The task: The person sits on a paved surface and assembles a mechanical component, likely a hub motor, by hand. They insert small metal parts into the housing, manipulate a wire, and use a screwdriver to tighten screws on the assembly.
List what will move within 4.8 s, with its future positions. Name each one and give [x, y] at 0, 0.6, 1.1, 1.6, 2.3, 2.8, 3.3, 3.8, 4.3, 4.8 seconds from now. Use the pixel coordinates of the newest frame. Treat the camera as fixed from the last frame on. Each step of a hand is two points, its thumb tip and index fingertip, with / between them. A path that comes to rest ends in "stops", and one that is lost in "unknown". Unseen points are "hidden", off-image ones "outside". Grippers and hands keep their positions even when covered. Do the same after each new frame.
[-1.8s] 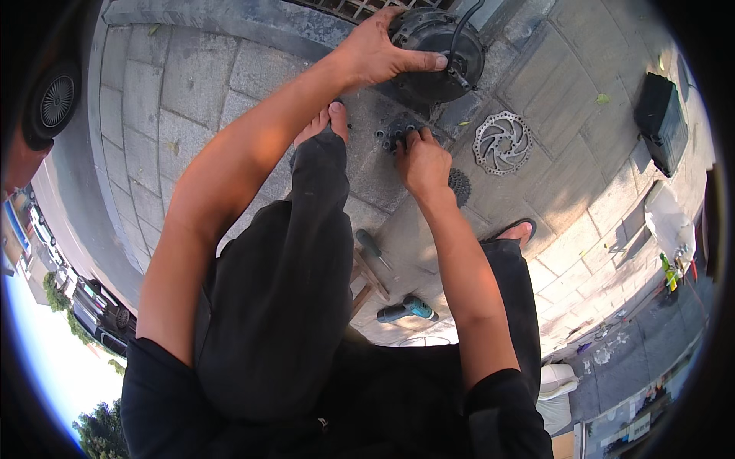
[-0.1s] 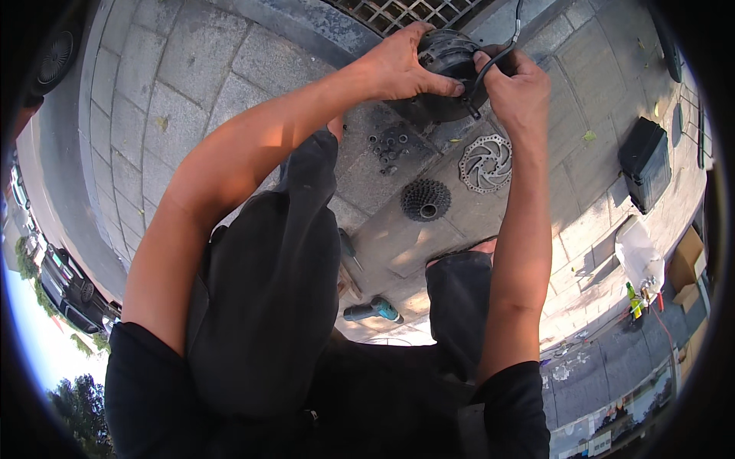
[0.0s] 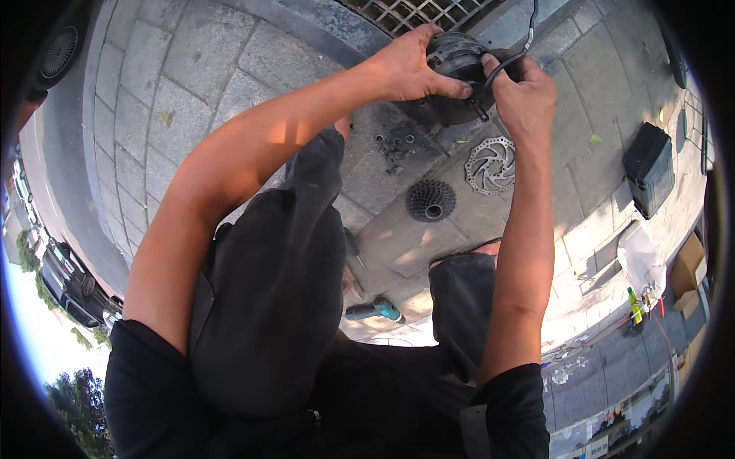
small black hand tool: [510, 67] [507, 72] [505, 79] [500, 73] [499, 68] [502, 65] [532, 114] [397, 145] [397, 159] [468, 77]
left hand: [470, 98]/[442, 38] [468, 100]/[443, 41] [468, 99]/[446, 45] [471, 99]/[450, 46] [471, 101]/[447, 43] [473, 93]/[459, 46] [475, 87]/[459, 44] [464, 88]/[438, 26] [452, 94]/[431, 29] [460, 104]/[441, 34]
right hand: [489, 57]/[495, 63] [488, 62]/[498, 70] [487, 68]/[493, 73] [485, 63]/[497, 72] [487, 61]/[499, 70] [483, 58]/[495, 60] [514, 101]/[511, 109] [391, 148]/[402, 152] [392, 163]/[401, 159] [462, 74]/[466, 62]

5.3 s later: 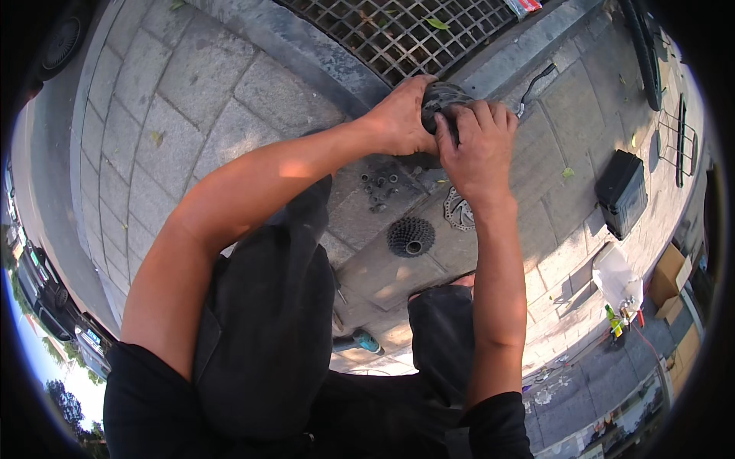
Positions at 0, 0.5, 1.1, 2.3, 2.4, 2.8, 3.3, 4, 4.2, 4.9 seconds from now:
left hand: [444, 150]/[432, 81] [442, 150]/[431, 81] [441, 147]/[432, 80] [442, 141]/[444, 97] [442, 142]/[444, 98] [442, 142]/[442, 97] [440, 141]/[442, 95] [439, 139]/[439, 88] [442, 143]/[440, 89] [441, 148]/[432, 82]

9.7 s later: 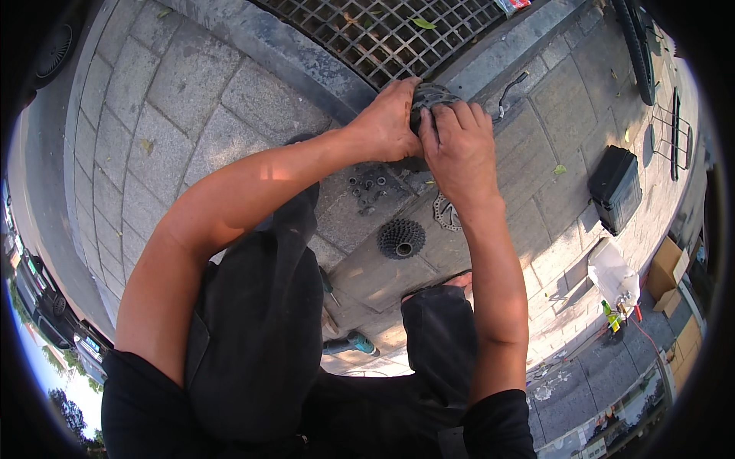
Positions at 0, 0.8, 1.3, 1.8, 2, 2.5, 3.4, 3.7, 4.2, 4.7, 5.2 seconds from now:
black hub motor with cable: [430, 120] [424, 121] [423, 121] [417, 118] [414, 117] [410, 120] [406, 118] [408, 120] stops
small black hand tool: [433, 120] [443, 119] [454, 114] [473, 104] [481, 114] [468, 146] [476, 95] [479, 47] [464, 49] [465, 107] [462, 107]
left hand: [431, 148]/[416, 83] [434, 146]/[420, 86] [439, 141]/[423, 83] [430, 127]/[405, 80] [417, 112]/[409, 71] [430, 120]/[412, 71] [422, 119]/[412, 71] [425, 125]/[413, 76] [434, 128]/[420, 75] [431, 126]/[415, 78] [438, 127]/[420, 82]
right hand: [427, 119]/[435, 114] [432, 116]/[441, 110] [440, 109]/[447, 105] [456, 102]/[469, 109] [463, 105]/[470, 117] [456, 133]/[455, 144] [477, 90]/[473, 88] [471, 62]/[467, 53] [464, 43]/[462, 35] [464, 106]/[458, 94] [450, 104]/[449, 100]

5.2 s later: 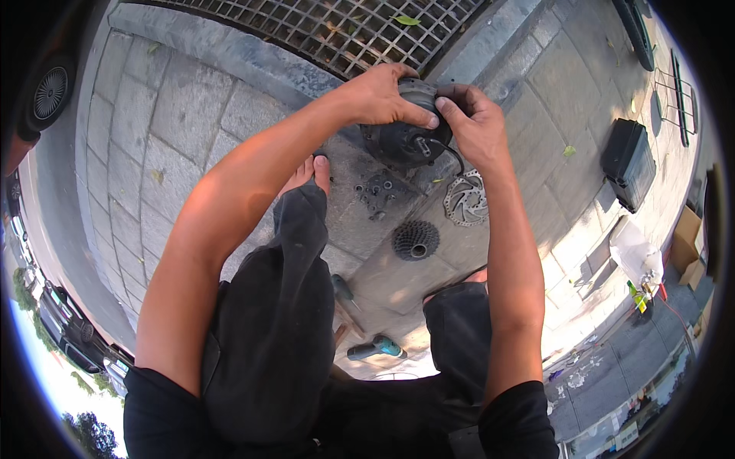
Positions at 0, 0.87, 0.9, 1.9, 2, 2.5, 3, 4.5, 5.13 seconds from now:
small black hand tool: [456, 101] [438, 97] [438, 97] [449, 84] [446, 81] [445, 82] [442, 84] [458, 94] [453, 94]
left hand: [433, 126]/[412, 80] [414, 130]/[411, 77] [414, 130]/[411, 77] [423, 127]/[414, 81] [422, 126]/[415, 83] [424, 124]/[415, 83] [423, 128]/[418, 86] stops
right hand: [443, 100]/[442, 96] [430, 99]/[448, 98] [430, 99]/[448, 99] [440, 92]/[454, 88] [441, 91]/[451, 84] [444, 93]/[452, 86] [435, 92]/[451, 92] [446, 92]/[458, 101] [441, 94]/[454, 102]

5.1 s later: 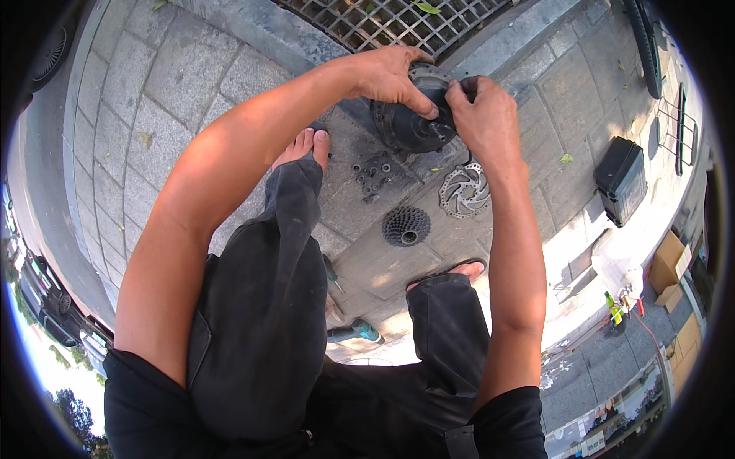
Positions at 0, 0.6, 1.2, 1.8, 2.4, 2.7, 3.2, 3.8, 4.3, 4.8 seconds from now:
small black hand tool: [469, 87] [465, 87] [487, 93] [461, 85] [489, 97] [479, 98] [463, 80] [454, 73] [486, 86] [400, 199]
right hand: [458, 85]/[468, 94] [456, 82]/[467, 92] [470, 83]/[474, 95] [452, 85]/[465, 90] [474, 87]/[472, 94] [467, 88]/[465, 91] [445, 82]/[452, 81] [442, 74]/[447, 76] [477, 82]/[476, 80] [395, 200]/[401, 193]

